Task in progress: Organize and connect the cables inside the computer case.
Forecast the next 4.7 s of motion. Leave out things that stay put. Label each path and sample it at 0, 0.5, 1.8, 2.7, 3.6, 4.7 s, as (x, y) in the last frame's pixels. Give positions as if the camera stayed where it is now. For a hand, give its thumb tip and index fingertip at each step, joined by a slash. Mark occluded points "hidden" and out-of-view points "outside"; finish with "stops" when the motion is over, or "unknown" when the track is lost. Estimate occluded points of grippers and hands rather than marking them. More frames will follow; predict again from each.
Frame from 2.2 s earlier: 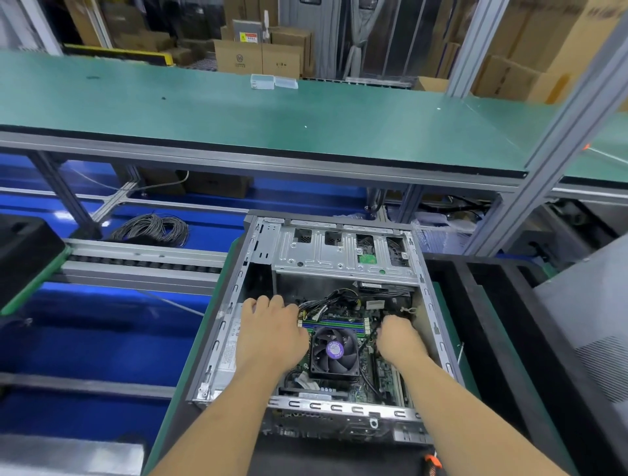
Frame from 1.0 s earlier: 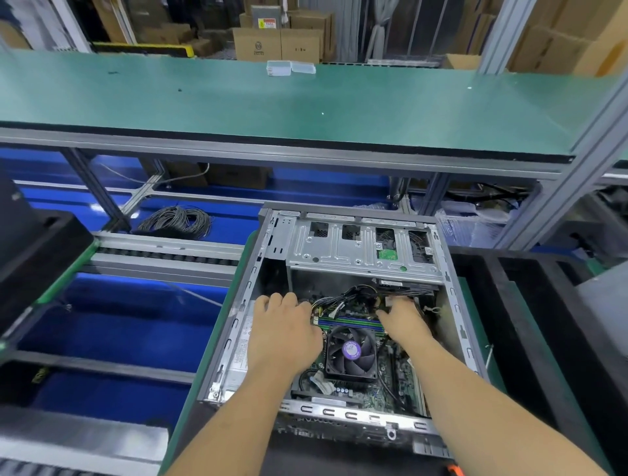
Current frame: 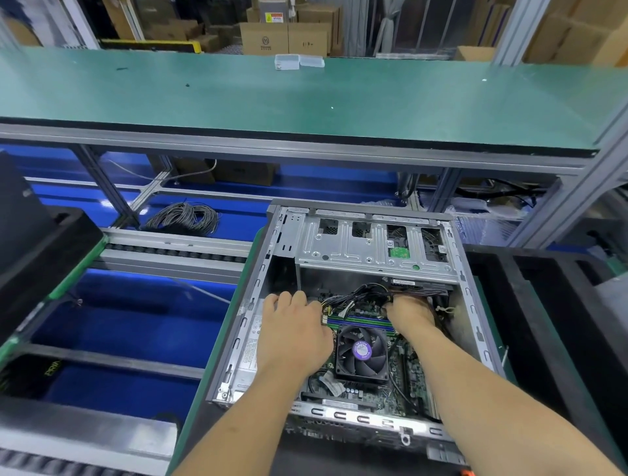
left hand: (321, 320)/(314, 320) (312, 320)/(310, 309) (313, 323)/(311, 300) (309, 323)/(312, 303) stops
right hand: (395, 305)/(395, 316) (403, 314)/(397, 322) (396, 309)/(392, 317) (401, 312)/(394, 322) (394, 308)/(398, 319) (436, 325)/(434, 319)

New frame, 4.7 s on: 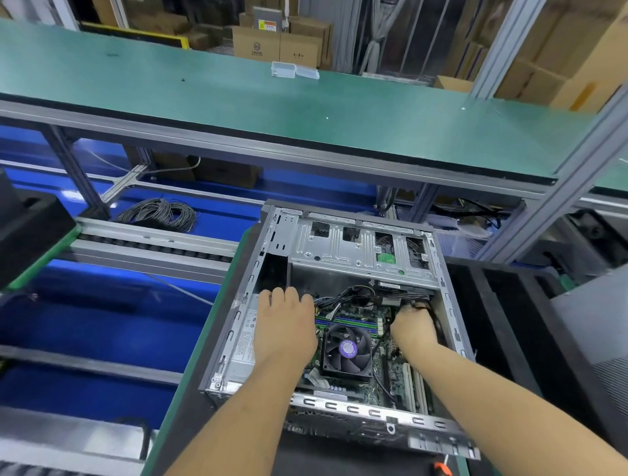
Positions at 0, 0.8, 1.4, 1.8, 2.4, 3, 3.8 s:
right hand: (414, 328)/(412, 323) (418, 322)/(411, 310) (415, 324)/(410, 322) (411, 324)/(405, 322) (411, 322)/(402, 318) (407, 321)/(401, 324) (412, 322)/(403, 325)

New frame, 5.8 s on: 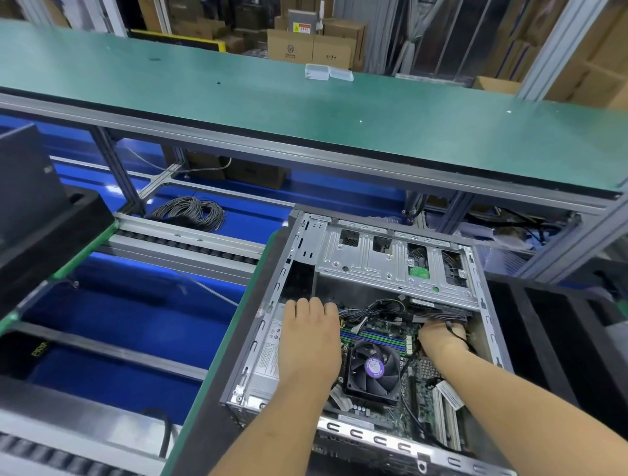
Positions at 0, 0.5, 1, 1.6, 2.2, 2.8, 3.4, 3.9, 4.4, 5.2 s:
black and yellow power cable bundle: (379, 308) (379, 308) (379, 308) (379, 308) (372, 310) (375, 309) (367, 310) stops
left hand: (320, 331)/(326, 315) (320, 333)/(325, 314) (319, 331)/(325, 313) (329, 332)/(327, 320) stops

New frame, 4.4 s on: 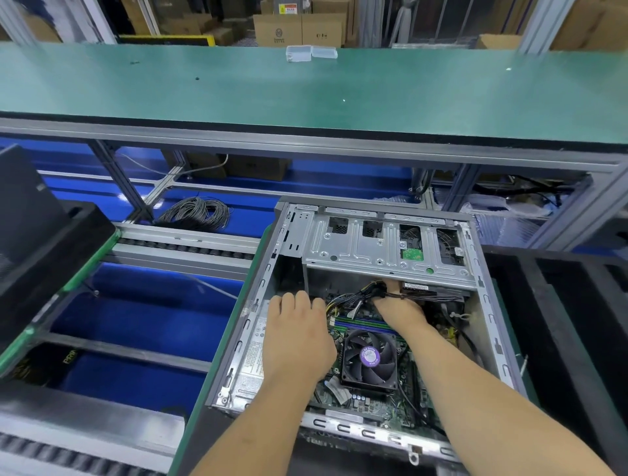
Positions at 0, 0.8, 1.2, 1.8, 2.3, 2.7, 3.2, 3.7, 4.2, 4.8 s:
black and yellow power cable bundle: (365, 293) (362, 298) (368, 297) (364, 296) (360, 294) (344, 299) (350, 309) (339, 300) (338, 302) (334, 300)
right hand: (374, 313)/(376, 322) (366, 307)/(352, 290) (372, 305)/(380, 315) unknown

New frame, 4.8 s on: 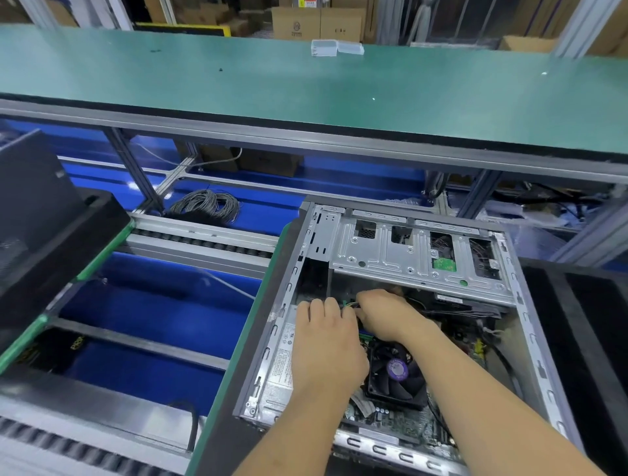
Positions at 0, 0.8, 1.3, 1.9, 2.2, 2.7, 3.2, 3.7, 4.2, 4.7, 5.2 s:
black SATA cable with white label: hidden hidden hidden hidden (443, 315) (443, 315) (443, 315) (442, 322) (458, 333) stops
black and yellow power cable bundle: (357, 306) (356, 303) (367, 308) (378, 310) (388, 305) (379, 297) (385, 304) (405, 318) stops
left hand: (349, 337)/(344, 326) (349, 335)/(345, 324) (352, 333)/(344, 321) (354, 332)/(344, 318) (349, 327)/(338, 314) (348, 326)/(339, 327) (345, 324)/(338, 326) (343, 323)/(337, 325) (346, 325)/(340, 325) (346, 323)/(341, 324) (339, 312)/(336, 329)
right hand: (360, 313)/(366, 315) (359, 311)/(366, 315) (375, 315)/(357, 306) (387, 320)/(391, 330) (410, 332)/(405, 329) (377, 323)/(382, 305) (380, 303)/(398, 325) (432, 305)/(423, 323) (470, 314)/(483, 329) (468, 315)/(457, 328) (474, 319)/(458, 328)

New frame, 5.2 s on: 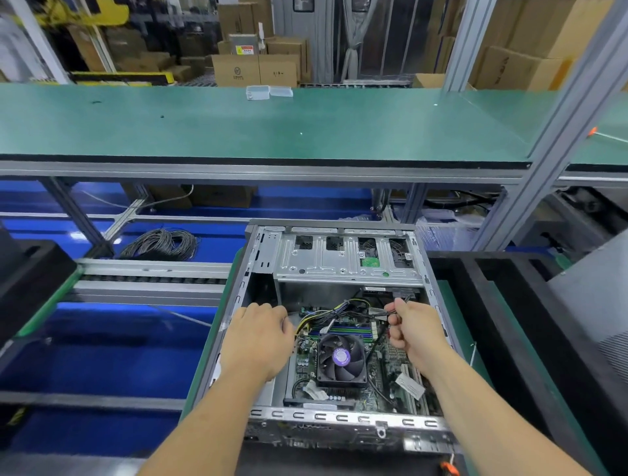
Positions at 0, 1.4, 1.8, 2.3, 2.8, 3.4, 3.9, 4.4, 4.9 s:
black SATA cable with white label: (375, 314) (350, 305) (326, 301) (317, 298) (339, 277) (570, 403) (623, 422) hidden hidden
black and yellow power cable bundle: (336, 312) (314, 300) (303, 297) (295, 296) (307, 297) stops
left hand: (283, 315)/(283, 331) (288, 321)/(280, 334) (287, 322)/(281, 333) (287, 321)/(281, 332) (284, 319)/(280, 331) (523, 353)/(522, 340) (520, 343)/(516, 337) (298, 320)/(287, 333) (286, 313)/(279, 334)
right hand: (397, 304)/(386, 314) (327, 314)/(324, 310) (313, 309)/(313, 312) (305, 301)/(307, 308) (348, 269)/(338, 266) (575, 345)/(564, 347) (562, 353)/(549, 359) (367, 302)/(358, 298) (328, 310)/(327, 309)

